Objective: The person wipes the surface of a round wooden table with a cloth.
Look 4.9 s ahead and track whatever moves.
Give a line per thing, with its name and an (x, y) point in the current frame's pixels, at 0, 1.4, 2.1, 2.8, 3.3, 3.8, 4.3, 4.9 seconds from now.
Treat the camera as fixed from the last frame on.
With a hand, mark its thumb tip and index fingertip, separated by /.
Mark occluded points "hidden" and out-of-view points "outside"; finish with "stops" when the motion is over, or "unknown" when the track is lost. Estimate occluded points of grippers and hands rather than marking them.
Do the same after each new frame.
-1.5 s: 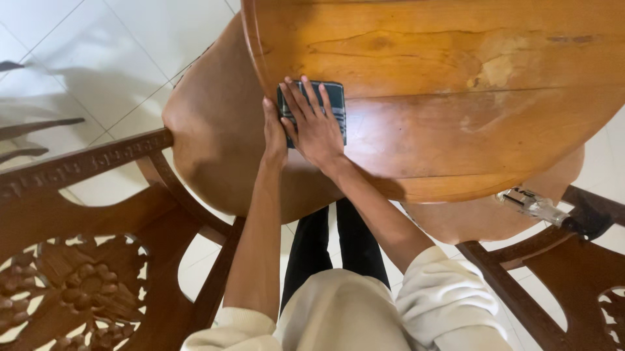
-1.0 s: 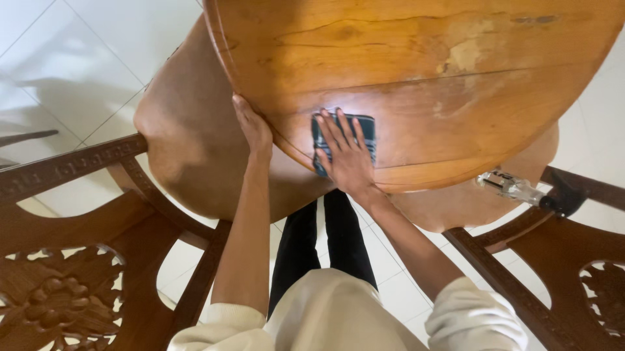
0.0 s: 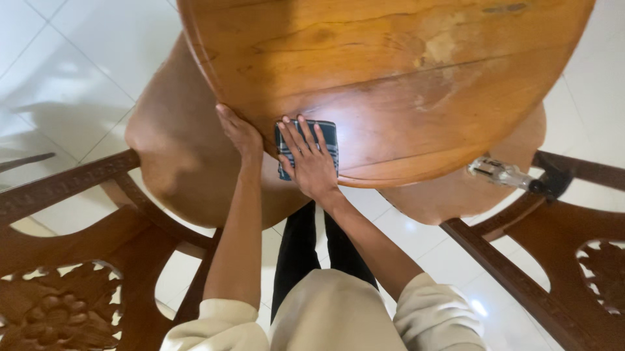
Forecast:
folded dark plaid cloth: (308, 150) (334, 126) (401, 100) (384, 103) (510, 46) outside (401, 12) (462, 84)
left hand: (221, 107)/(224, 96) (298, 102)/(298, 76) (302, 101)/(302, 72) (313, 93)/(307, 65) (319, 9)/outside outside outside outside
right hand: (281, 155)/(282, 122) (307, 133)/(305, 99) (376, 98)/(386, 65) (356, 103)/(364, 69) (493, 33)/(521, 7) outside (368, 15)/outside (473, 74)/(479, 65)

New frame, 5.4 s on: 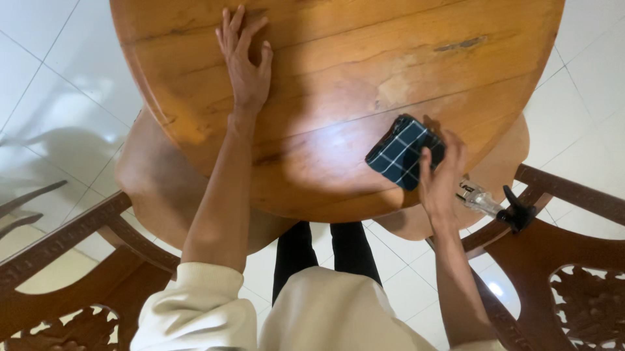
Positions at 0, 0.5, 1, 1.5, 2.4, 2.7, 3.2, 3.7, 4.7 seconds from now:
folded dark plaid cloth: (404, 152) (376, 146) (263, 170) (386, 150) (356, 155) (405, 133) (274, 171) (405, 163) (421, 86)
left hand: (263, 42)/(264, 21) (212, 129)/(199, 103) (218, 134)/(205, 107) (217, 135)/(206, 106) (217, 134)/(205, 105) (217, 134)/(205, 106) (218, 130)/(207, 102) (221, 126)/(211, 99) (292, 62)/(281, 29)
right hand: (426, 147)/(440, 131) (365, 137)/(395, 117) (238, 171)/(253, 137) (367, 143)/(395, 117) (331, 152)/(351, 121) (389, 122)/(418, 101) (246, 171)/(256, 137) (387, 156)/(413, 132) (396, 77)/(425, 47)

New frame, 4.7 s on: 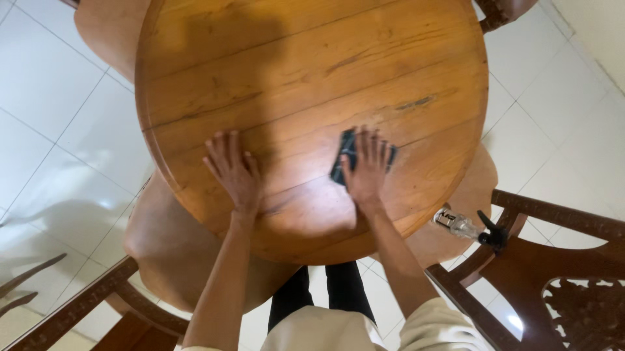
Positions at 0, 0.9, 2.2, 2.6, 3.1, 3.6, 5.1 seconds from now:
folded dark plaid cloth: (363, 159) (432, 78) (321, 10) outside outside outside outside
left hand: (252, 154)/(240, 132) (256, 140)/(242, 116) (248, 145)/(229, 122) stops
right hand: (342, 154)/(361, 128) (421, 66)/(447, 48) (302, 6)/outside outside outside outside (192, 3)/outside

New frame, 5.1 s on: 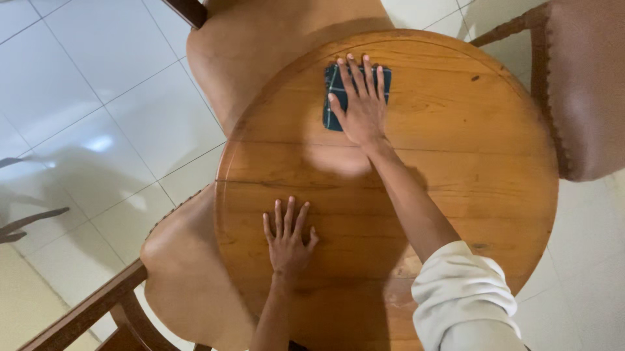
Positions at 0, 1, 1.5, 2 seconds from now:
folded dark plaid cloth: (356, 98) (442, 136) (355, 204) (357, 269)
right hand: (330, 95)/(342, 61) (422, 122)/(451, 100) (330, 203)/(342, 171) (334, 263)/(353, 235)

